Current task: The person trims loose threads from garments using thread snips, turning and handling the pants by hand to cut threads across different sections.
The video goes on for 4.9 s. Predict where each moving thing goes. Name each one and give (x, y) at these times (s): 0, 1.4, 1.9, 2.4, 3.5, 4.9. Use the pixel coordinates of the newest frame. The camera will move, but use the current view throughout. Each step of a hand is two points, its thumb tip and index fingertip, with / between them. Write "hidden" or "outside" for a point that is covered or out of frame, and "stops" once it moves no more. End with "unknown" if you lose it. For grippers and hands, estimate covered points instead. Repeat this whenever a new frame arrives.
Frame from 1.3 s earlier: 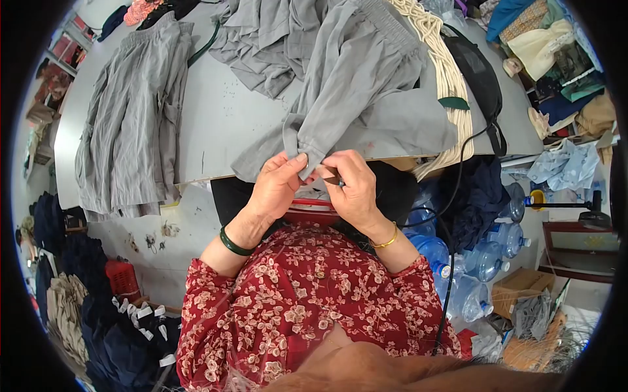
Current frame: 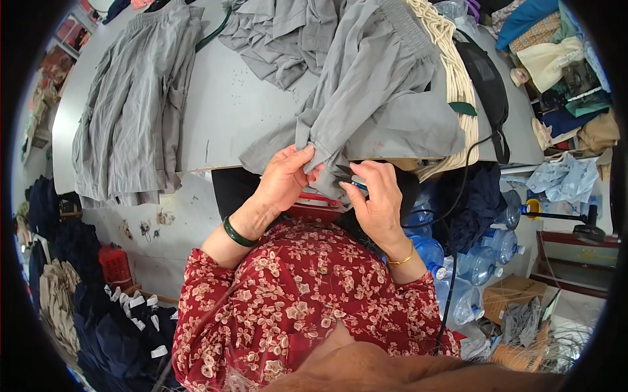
gray cargo shorts: (361, 100) (361, 96) (365, 94) (361, 96) (371, 105) (374, 107)
blue-handled thread snips: (353, 179) (354, 167) (367, 158) (369, 171) (367, 170) (346, 186)
left hand: (310, 149)/(314, 147) (316, 163)/(318, 153) (325, 159)/(330, 155) (328, 160)/(334, 159) (314, 168)/(319, 160) (315, 158)/(317, 156)
right hand: (347, 185)/(356, 168) (335, 168)/(344, 162) (347, 162)/(351, 165) (356, 177)/(370, 158) (352, 165)/(367, 146) (349, 183)/(345, 170)

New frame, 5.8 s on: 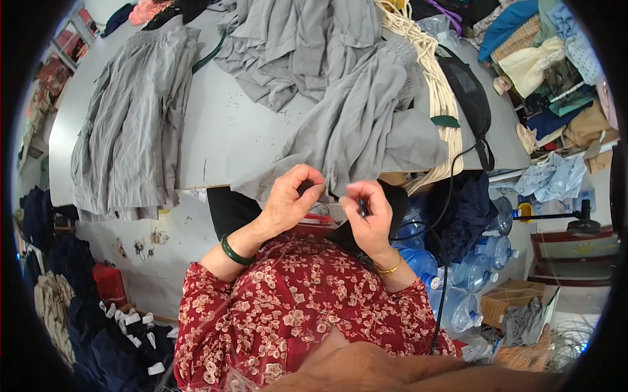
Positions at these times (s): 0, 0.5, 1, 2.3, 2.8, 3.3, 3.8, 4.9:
gray cargo shorts: (353, 127) (322, 100) (314, 96) (268, 121) (263, 117) (260, 118) (263, 118) (255, 118)
blue-handled thread snips: (363, 206) (403, 180) (412, 157) (348, 192) (299, 145) (329, 145) (332, 150) (335, 164)
left hand: (318, 185)/(319, 181) (177, 61)/(180, 55) (374, 112)/(395, 98) (290, 171)/(291, 161) (294, 179)/(293, 174) (301, 156)/(299, 152) (287, 146)/(285, 145) (304, 230)/(284, 227)
right hand: (341, 198)/(349, 185) (388, 169)/(391, 162) (402, 150)/(419, 140) (330, 193)/(335, 184) (300, 148)/(308, 139) (310, 143)/(319, 144) (320, 157)/(331, 143) (325, 169)/(327, 147)

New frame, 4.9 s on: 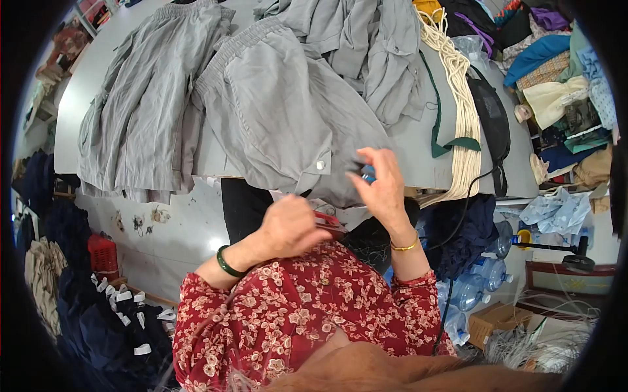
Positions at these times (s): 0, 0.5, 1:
gray cargo shorts: (289, 113) (302, 114) (309, 110)
blue-handled thread snips: (364, 171) (402, 133) (416, 157)
left hand: (325, 234)/(306, 228) (282, 179)/(283, 159) (299, 151)/(309, 131)
right hand: (352, 175)/(359, 154) (386, 132)/(390, 119) (399, 158)/(404, 142)

